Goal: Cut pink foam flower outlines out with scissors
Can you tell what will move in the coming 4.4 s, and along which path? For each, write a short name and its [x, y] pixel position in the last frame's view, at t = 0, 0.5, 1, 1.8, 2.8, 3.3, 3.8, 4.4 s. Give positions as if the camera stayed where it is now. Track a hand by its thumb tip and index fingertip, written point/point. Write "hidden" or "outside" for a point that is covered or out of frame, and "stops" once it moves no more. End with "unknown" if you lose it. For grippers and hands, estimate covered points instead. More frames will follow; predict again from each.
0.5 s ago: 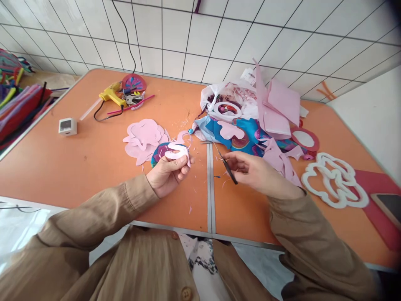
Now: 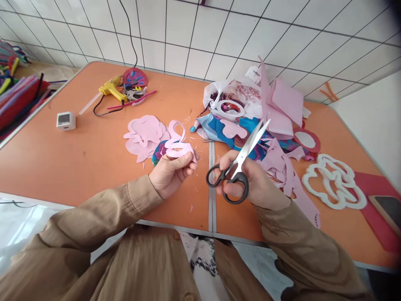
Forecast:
black-handled scissors: [238, 163] [222, 164] [216, 170] [206, 169] stops
right hand: [223, 189]/[221, 170] [210, 194]/[203, 160] [200, 186]/[203, 172] [197, 182]/[197, 164] [194, 183]/[197, 166] [195, 180]/[196, 166] [197, 179]/[200, 164] [199, 176]/[200, 164]

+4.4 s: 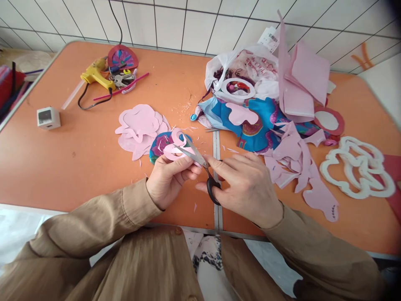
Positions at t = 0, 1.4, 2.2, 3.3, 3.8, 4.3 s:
pink foam flower outline: [177, 149] [175, 147] [178, 147] [185, 151] [184, 156] [184, 155]
black-handled scissors: [207, 167] [207, 166] [216, 170] [229, 152] [249, 149] [250, 145]
left hand: [200, 156]/[196, 159] [201, 156]/[197, 162] [201, 154]/[197, 162] [212, 171]/[210, 158] [212, 178]/[212, 172] [207, 163]/[203, 166]
right hand: [201, 174]/[202, 159] [203, 170]/[204, 157] [197, 185]/[198, 169] [205, 167]/[200, 147] [211, 160]/[219, 145] [212, 153]/[220, 142]

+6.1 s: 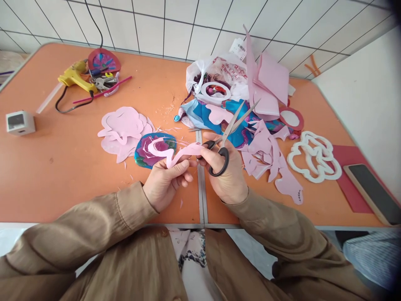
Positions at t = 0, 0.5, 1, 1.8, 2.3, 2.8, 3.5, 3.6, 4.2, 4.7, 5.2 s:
black-handled scissors: [224, 140] [220, 142] [224, 143] [219, 144] [216, 147] [217, 146] [218, 146] [218, 145] [220, 144] stops
left hand: [196, 161]/[192, 160] [197, 151]/[189, 160] [202, 158]/[195, 162] [199, 157]/[192, 162] [196, 153]/[189, 161] [197, 156]/[191, 163] [196, 157]/[190, 163] [194, 154]/[189, 160] [190, 144]/[183, 156] [188, 149]/[184, 155] [185, 143]/[187, 154]
right hand: [196, 146]/[205, 136] [198, 150]/[199, 140] [197, 150]/[204, 142] [196, 152]/[201, 143] [195, 156]/[198, 146] [195, 158]/[198, 147] [197, 159]/[199, 147] [197, 159]/[199, 147] [198, 157]/[201, 146] stops

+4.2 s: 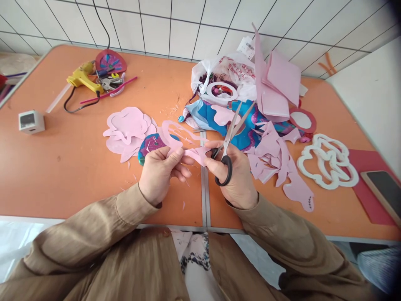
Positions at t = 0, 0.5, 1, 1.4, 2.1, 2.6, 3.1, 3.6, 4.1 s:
left hand: [194, 145]/[187, 157] [192, 150]/[187, 156] [189, 144]/[191, 156] [196, 152]/[192, 159] [195, 152]/[190, 161] [197, 151]/[190, 160] [201, 158]/[191, 160] stops

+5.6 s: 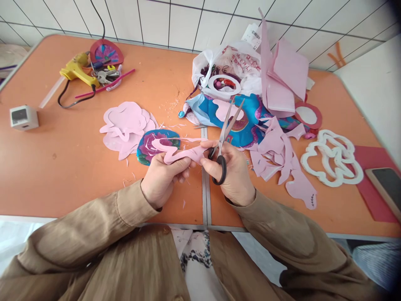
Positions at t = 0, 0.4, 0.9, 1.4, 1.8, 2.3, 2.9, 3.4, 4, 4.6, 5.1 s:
pink foam flower outline: [178, 151] [179, 151] [180, 151] [178, 151] [178, 150] [178, 149] [168, 141] [165, 140] stops
black-handled scissors: [221, 146] [220, 147] [220, 146] [220, 145] [220, 145] [219, 147] [211, 168] [204, 163] stops
left hand: [197, 159]/[191, 164] [197, 150]/[191, 161] [197, 150]/[192, 161] [199, 153]/[194, 159] [197, 153]/[191, 159] [187, 151]/[189, 154] [188, 143]/[184, 148] [187, 141]/[183, 146] [188, 143]/[184, 148] [190, 142]/[184, 149] [189, 142]/[185, 152]
right hand: [197, 159]/[202, 148] [198, 159]/[202, 149] [198, 160]/[199, 148] [199, 161]/[200, 149] [198, 160]/[200, 148] [193, 160]/[200, 148] [194, 186]/[204, 170] [194, 180]/[202, 172] [195, 176]/[195, 161] stops

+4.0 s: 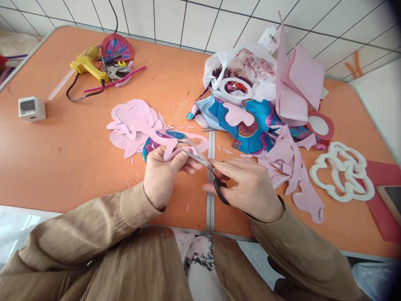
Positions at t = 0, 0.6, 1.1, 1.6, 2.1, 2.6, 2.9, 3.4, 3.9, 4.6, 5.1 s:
pink foam flower outline: [175, 144] [176, 144] [175, 144] [175, 143] [177, 144] [182, 146] [183, 147] [184, 147] [184, 146] [189, 145] [193, 147]
black-handled scissors: [211, 167] [211, 167] [212, 167] [212, 167] [216, 169] [221, 169] [222, 170] [223, 171] [229, 161] [241, 143] [241, 144]
left hand: [199, 147]/[193, 152] [202, 146]/[194, 152] [201, 146]/[194, 156] [203, 146]/[194, 159] [199, 148]/[198, 160] [202, 153]/[201, 164] [204, 158]/[202, 164] [204, 158]/[202, 165] [202, 150]/[196, 158] [203, 148]/[197, 157] [210, 157]/[202, 161]
right hand: [201, 180]/[202, 164] [202, 179]/[201, 164] [201, 181]/[202, 163] [203, 180]/[207, 164] [206, 179]/[210, 164] [214, 179]/[217, 165] [217, 178]/[221, 171] [216, 180]/[218, 169] unknown

